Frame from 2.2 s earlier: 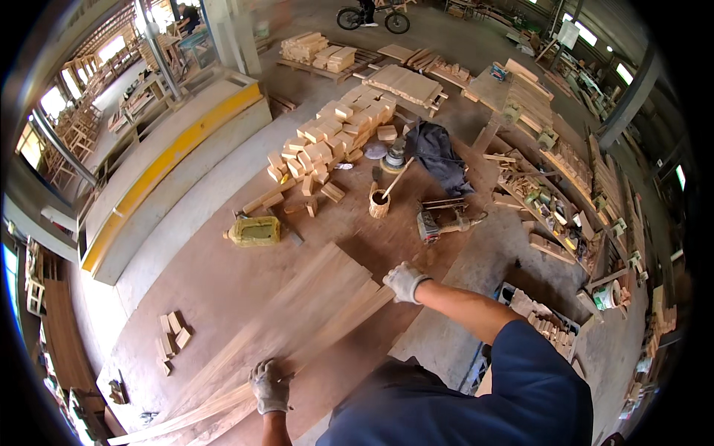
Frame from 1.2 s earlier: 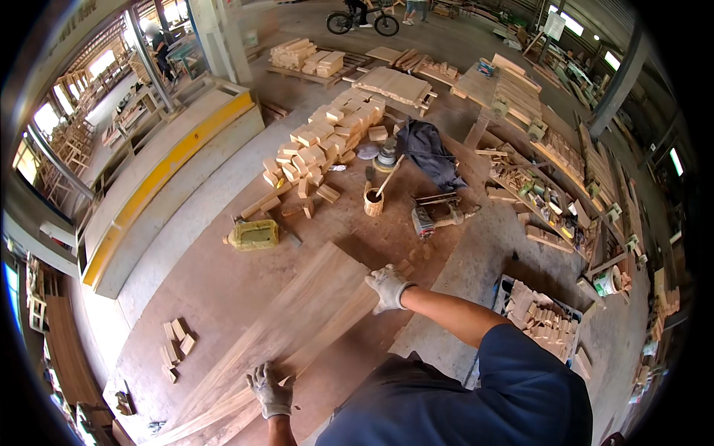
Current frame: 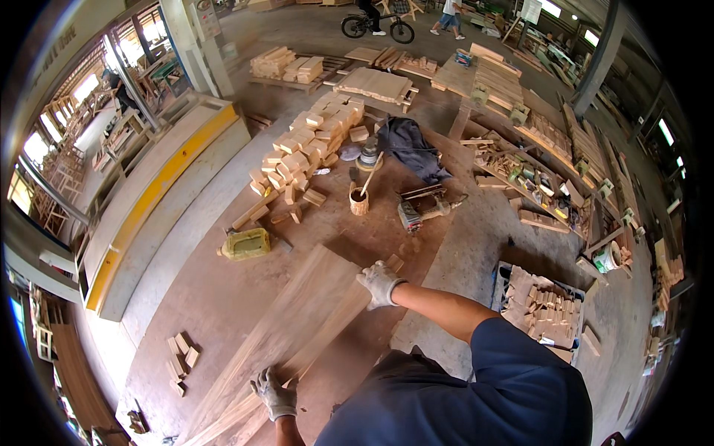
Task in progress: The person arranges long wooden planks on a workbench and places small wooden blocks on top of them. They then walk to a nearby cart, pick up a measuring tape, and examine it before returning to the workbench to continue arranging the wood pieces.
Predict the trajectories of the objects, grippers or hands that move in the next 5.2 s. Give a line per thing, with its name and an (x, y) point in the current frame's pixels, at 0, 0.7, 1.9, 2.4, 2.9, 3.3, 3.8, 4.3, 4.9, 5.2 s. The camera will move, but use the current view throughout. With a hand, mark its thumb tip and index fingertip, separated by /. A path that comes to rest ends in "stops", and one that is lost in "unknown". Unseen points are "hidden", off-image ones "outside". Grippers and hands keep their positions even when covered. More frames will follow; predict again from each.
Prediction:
long narrow wooden strip: (297, 363) (288, 375) (295, 365) (295, 364) (294, 365) (294, 365) (291, 370) (289, 379) (299, 375) (304, 370)
long wooden plank: (303, 368) (294, 383) (302, 370) (302, 369) (301, 370) (301, 370) (297, 376) (293, 387) (303, 379) (305, 377)
left hand: (296, 380)/(274, 368) (294, 382)/(274, 369) (293, 383)/(274, 370) (293, 382)/(273, 370) (293, 382)/(272, 370) (293, 382)/(272, 369) (293, 384)/(281, 373) (298, 387)/(281, 373) (300, 391)/(282, 377) (308, 387)/(292, 373)
right hand: (370, 307)/(364, 279) (371, 307)/(363, 278) (377, 293)/(372, 278) (377, 293)/(372, 278) (376, 292)/(372, 278) (379, 298)/(370, 279) (386, 302)/(377, 283) (380, 306)/(362, 282) (368, 302)/(362, 292) (344, 324)/(341, 319)

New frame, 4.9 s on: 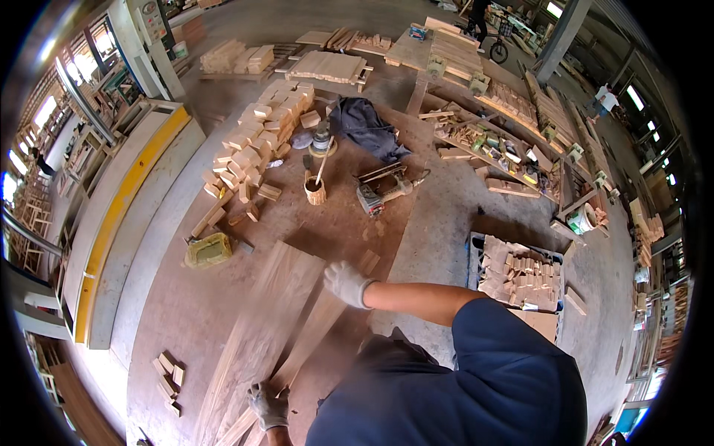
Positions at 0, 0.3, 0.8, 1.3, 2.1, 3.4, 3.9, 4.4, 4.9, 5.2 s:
long narrow wooden strip: (283, 377) (287, 371) (290, 366) (291, 359) (279, 350) (266, 375) (274, 383) stops
long wooden plank: (288, 381) (289, 378) (293, 375) (294, 371) (282, 368) (276, 397) stops
left hand: (288, 393)/(267, 382) (294, 388)/(276, 377) (301, 384)/(282, 371) (308, 376)/(289, 362) (300, 370)/(279, 354) (284, 379)/(253, 364) (285, 379)/(248, 366) (335, 377)/(304, 366) (374, 348)/(370, 344) (370, 337)/(363, 332)
right hand: (338, 293)/(330, 284) (318, 320)/(314, 315) (320, 323)/(319, 321) (323, 322)/(323, 321) (316, 311)/(315, 309) (327, 340)/(312, 321) (437, 365)/(448, 361) (431, 328)/(437, 330) (453, 318)/(455, 322) (444, 317)/(447, 318)

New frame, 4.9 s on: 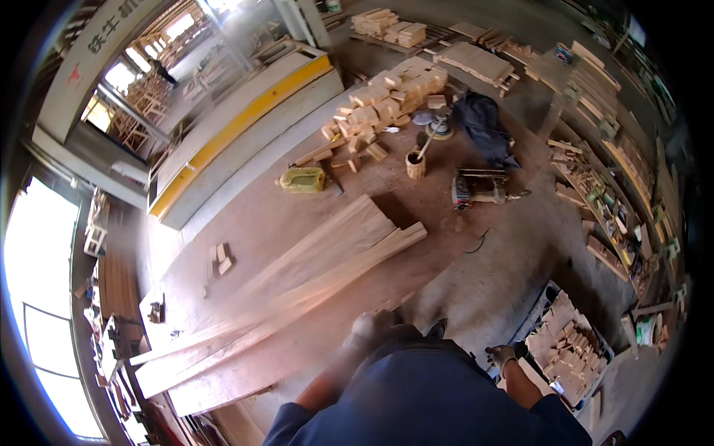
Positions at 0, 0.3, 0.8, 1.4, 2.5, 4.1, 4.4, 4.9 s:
left hand: (396, 327)/(395, 322) (401, 318)/(398, 310) (393, 291)/(390, 285) (426, 342)/(435, 324) (381, 339)/(392, 334) (220, 303)/(213, 301) (223, 280)/(207, 276) (221, 285)/(210, 277)
right hand: (485, 349)/(485, 354) (476, 342)/(479, 345) (426, 296)/(425, 287) (424, 338)/(419, 321) (377, 356)/(376, 350) (348, 355)/(350, 322) (346, 363)/(350, 329) (341, 367)/(345, 332)

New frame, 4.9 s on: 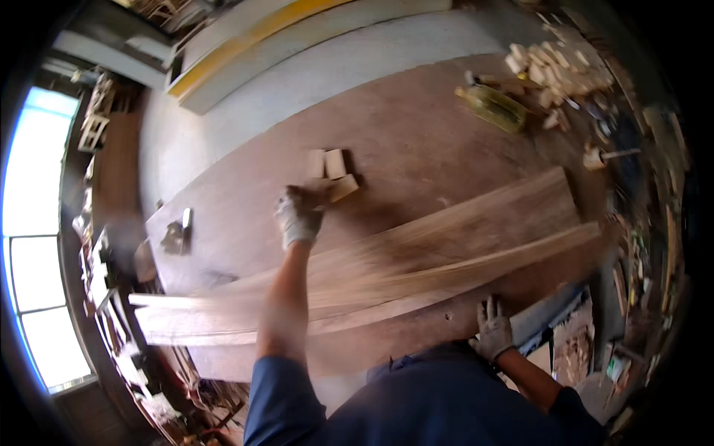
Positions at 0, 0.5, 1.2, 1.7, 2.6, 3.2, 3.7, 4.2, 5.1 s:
small wooden block: (290, 217) (290, 217) (290, 217) (290, 217) (313, 190) (418, 202) stops
small wooden block: (344, 187) (344, 187) (344, 187) (344, 187) (344, 187) (346, 185) (361, 177) (437, 163) (437, 163)
pair of small wooden blocks: (326, 164) (326, 164) (326, 164) (326, 164) (326, 164) (326, 164) (326, 164) (329, 157) (431, 204)
small wooden block: (316, 194) (471, 241) (479, 244) stops
small wooden block: (312, 196) (461, 227) (460, 213) stops
small wooden block: (298, 195) (448, 211) (406, 255) (424, 235) stops
small wooden block: (301, 200) (447, 227) (429, 262) (432, 256) stops
left hand: (316, 208)/(296, 192) (446, 241)/(437, 199) (391, 267)/(432, 235) (430, 257)/(422, 212) (302, 201)/(323, 187) (348, 193)/(332, 179) (346, 186)/(366, 187) (346, 169)/(311, 153) (437, 211)/(419, 182)

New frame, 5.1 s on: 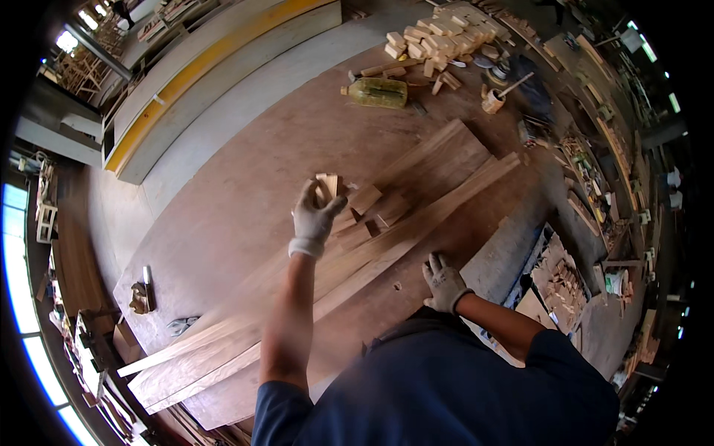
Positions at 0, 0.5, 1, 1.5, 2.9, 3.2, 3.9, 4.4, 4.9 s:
small wooden block: (323, 194) (323, 194) (323, 194) (323, 194) (323, 194) (320, 187) (328, 165) hidden hidden
pair of small wooden blocks: (327, 187) (395, 159) (395, 159) (395, 159) (395, 159) (395, 159) (395, 159) hidden hidden
small wooden block: (354, 235) (354, 235) (354, 235) (354, 235) (354, 235) (354, 235) (329, 193) hidden hidden
left hand: (343, 197)/(323, 180) (384, 215)/(373, 186) (366, 222)/(352, 203) (354, 174)/(338, 151) (337, 224)/(329, 211) (334, 202)/(321, 187) (325, 210)/(307, 195) (442, 228)/(431, 194) (430, 212)/(426, 196)
right hand: (427, 301)/(428, 264) (436, 297)/(428, 269) (485, 244)/(482, 221) (491, 245)/(488, 216) (489, 248)/(487, 221) (489, 250)/(489, 222) (488, 248)/(487, 221) (482, 250)/(483, 223) (480, 247)/(480, 220)

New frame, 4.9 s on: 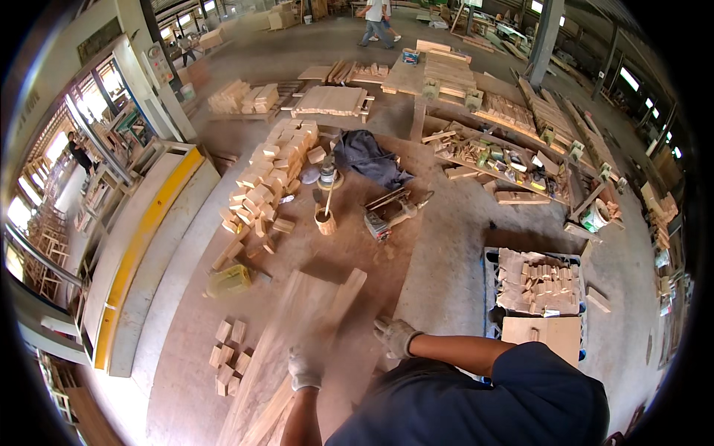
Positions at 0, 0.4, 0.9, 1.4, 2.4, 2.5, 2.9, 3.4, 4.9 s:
left hand: (323, 353)/(311, 343) (329, 360)/(310, 345) (418, 375)/(416, 366) (361, 395)/(361, 391) (438, 399)/(436, 397) (441, 400)/(436, 397) (447, 392)/(445, 389) (397, 355)/(395, 357) (477, 269)/(470, 269)
right hand: (389, 354)/(378, 330) (391, 351)/(387, 335) (500, 403)/(502, 406) outside outside outside outside (491, 416)/(488, 423) (502, 348)/(495, 356)

